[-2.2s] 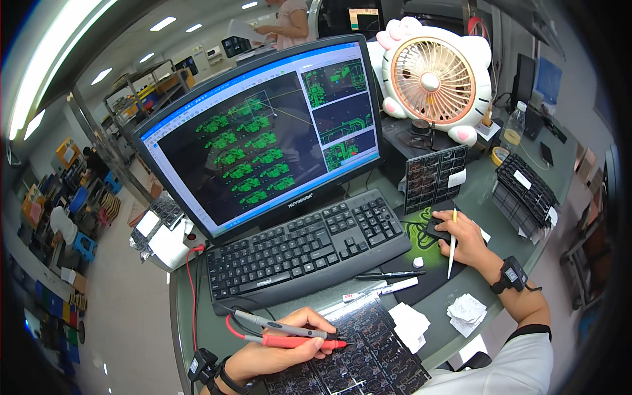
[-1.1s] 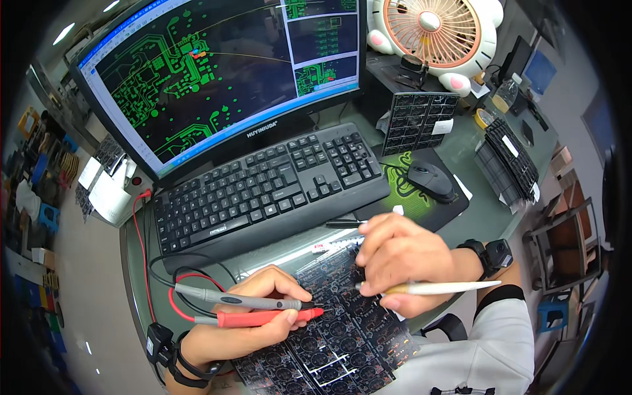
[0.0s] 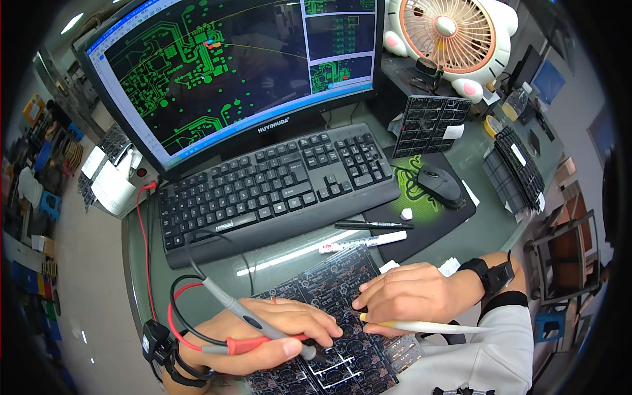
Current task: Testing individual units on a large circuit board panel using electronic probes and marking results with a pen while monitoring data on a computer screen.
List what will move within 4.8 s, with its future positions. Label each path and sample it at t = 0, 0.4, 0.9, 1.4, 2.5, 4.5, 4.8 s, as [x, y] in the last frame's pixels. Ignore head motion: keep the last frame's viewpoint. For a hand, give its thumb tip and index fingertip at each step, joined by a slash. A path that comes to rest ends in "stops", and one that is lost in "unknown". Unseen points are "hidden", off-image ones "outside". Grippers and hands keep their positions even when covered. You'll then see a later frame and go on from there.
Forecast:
red test probe: [261, 344] [266, 370] [275, 380] stops
gray test probe: [257, 322] [270, 343] [278, 354] stops
white pen-shaped craft knife: [425, 327] [421, 330] [423, 333] [421, 333] [419, 334] [417, 336] [416, 339]
left hand: [299, 344]/[327, 342] [303, 373]/[337, 358] [307, 383]/[334, 363] stops

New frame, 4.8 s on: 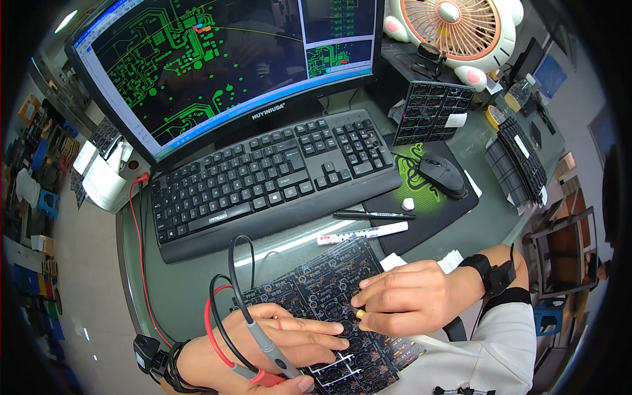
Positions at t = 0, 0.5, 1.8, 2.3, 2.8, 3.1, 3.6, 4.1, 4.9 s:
white pen-shaped craft knife: [418, 337] [424, 331] [422, 333] [424, 330] [424, 330] [425, 329] [419, 322] [422, 324] [425, 325]

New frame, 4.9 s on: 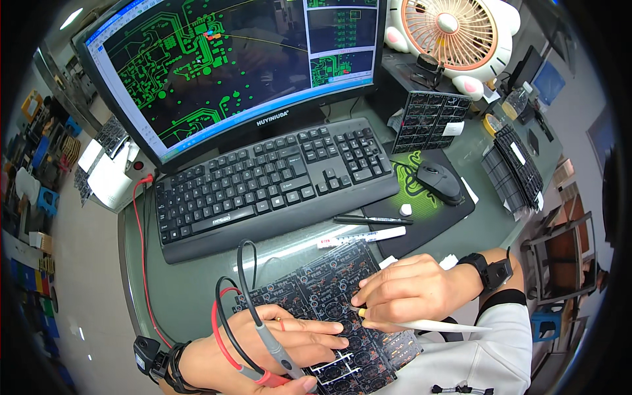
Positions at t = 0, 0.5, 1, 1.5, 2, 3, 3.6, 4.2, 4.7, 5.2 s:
red test probe: [278, 381] [280, 384] [279, 383] [277, 382] [276, 381] [274, 316] [278, 321] [277, 319] [277, 318] [275, 338]
gray test probe: [278, 354] [279, 356] [277, 355] [276, 354] [274, 354] [404, 241] [410, 263] stops
white pen-shaped craft knife: [423, 325] [422, 326] [421, 328] [421, 329] [426, 311] [436, 233] [420, 278] [418, 280] stops
black circuit board panel: [331, 318] [331, 319] [331, 320] [331, 321] [327, 319] [324, 332] stops

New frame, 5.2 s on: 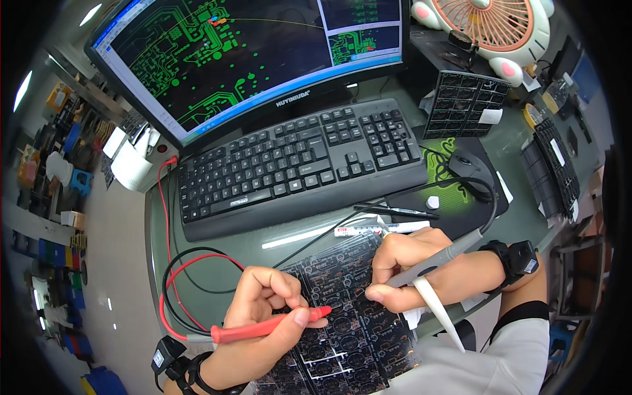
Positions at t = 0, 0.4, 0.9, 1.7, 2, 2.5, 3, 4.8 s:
red test probe: [269, 327] [280, 334] [282, 334] [291, 346] [290, 345] [292, 347] [268, 331] [144, 291]
gray test probe: [423, 268] [422, 269] [423, 265] [424, 270] [423, 269] [418, 271] [242, 243] [130, 274]
white pen-shaped craft knife: [426, 290] [425, 289] [427, 285] [425, 287] [424, 286] [421, 290] [429, 265] [426, 289]
black circuit board panel: [331, 322] [331, 322] [331, 322] [331, 322] [331, 322] [331, 322] [331, 322] [181, 231]
left hand: [308, 309]/[286, 289] [314, 312]/[292, 294] [315, 315]/[291, 295] [321, 323]/[303, 310] [321, 324]/[304, 312] [325, 323]/[308, 311] [300, 327]/[303, 287] [148, 269]/[153, 290]
right hand: [368, 303]/[387, 284] [372, 302]/[386, 280] [373, 300]/[387, 277] [371, 301]/[387, 281] [371, 301]/[389, 281] [368, 305]/[387, 282] [325, 267]/[329, 254] [413, 318]/[361, 254]

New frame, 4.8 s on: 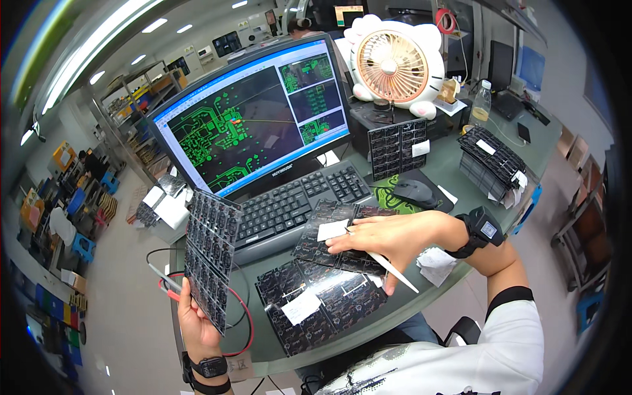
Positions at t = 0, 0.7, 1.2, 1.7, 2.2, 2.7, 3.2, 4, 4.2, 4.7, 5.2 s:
red test probe: [178, 295] [187, 307] [222, 280] [214, 275] [215, 277] [214, 277] [211, 278] [217, 273] [236, 281] [251, 264] [230, 255]
gray test probe: [168, 280] [177, 291] [194, 254] [200, 255] [199, 257] [196, 255] [195, 261] [207, 265] [217, 273] [232, 258] [210, 243]
white pen-shaped craft knife: [387, 265] [406, 252] [400, 258] [483, 172] [486, 170] [408, 145] [454, 117] [475, 172] [421, 276] [407, 293] [422, 246]
black circuit board panel: [211, 255] [223, 266] [268, 219] [481, 94] [501, 151] [509, 147] [509, 147] hidden hidden hidden hidden
black circuit board panel with small white label: [399, 148] [399, 148] [399, 148] [399, 148] [399, 148] [394, 153] [423, 115] [495, 155] stops
black circuit board panel with large white slip: [344, 237] [331, 216] [325, 285] [325, 285] [325, 285] [325, 285] [325, 285] [325, 285] [325, 285] [324, 291] [324, 293]
left hand: [182, 280]/[187, 292] [190, 286]/[193, 298] [211, 247]/[219, 263] [211, 248]/[226, 242] [212, 248]/[223, 244] [212, 250]/[223, 245] [205, 249]/[215, 245] [198, 254]/[222, 249] [218, 258]/[251, 249] [238, 244]/[270, 240] [215, 232]/[247, 236]
right hand: [388, 293]/[334, 247] [384, 236]/[359, 236] [358, 269]/[334, 218] [476, 131]/[477, 113] [480, 160]/[491, 154] [395, 131]/[395, 125] [443, 92]/[445, 91] [445, 152]/[445, 157] [401, 289]/[408, 258] [388, 310]/[398, 285] [389, 262]/[398, 245]

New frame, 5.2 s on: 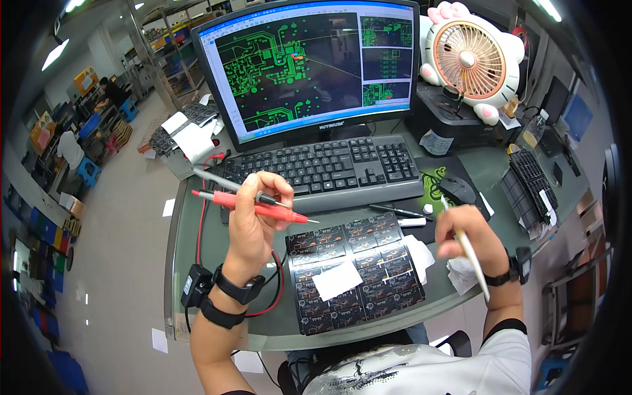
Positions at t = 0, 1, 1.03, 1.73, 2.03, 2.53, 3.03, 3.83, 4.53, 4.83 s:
red test probe: [259, 207] [285, 244] [285, 245] [284, 248] [283, 251] [283, 248] [283, 250] [276, 228] [276, 211] [273, 210]
gray test probe: [237, 188] [282, 208] [282, 208] [278, 210] [279, 217] [280, 216] [279, 216] [265, 193] [269, 182] [266, 181]
white pen-shaped craft knife: [468, 250] [402, 299] [403, 299] [468, 166] [421, 176] [418, 179] [404, 175] [423, 181] [402, 237] [402, 234]
left hand: [248, 175]/[286, 189] [314, 266]/[312, 253] [314, 266]/[311, 254] [314, 271]/[312, 256] [314, 268]/[311, 259] [314, 267]/[310, 257] [314, 268]/[311, 259] [306, 238]/[302, 229] [286, 197]/[295, 214] [285, 193]/[292, 208]
right hand: [433, 257]/[443, 241] [369, 300]/[360, 289] [371, 301]/[360, 290] [431, 143]/[425, 148] [399, 156]/[399, 154] [398, 159]/[400, 160] [384, 155]/[386, 153] [413, 161]/[419, 162] [377, 244]/[374, 214] [376, 242]/[373, 213]

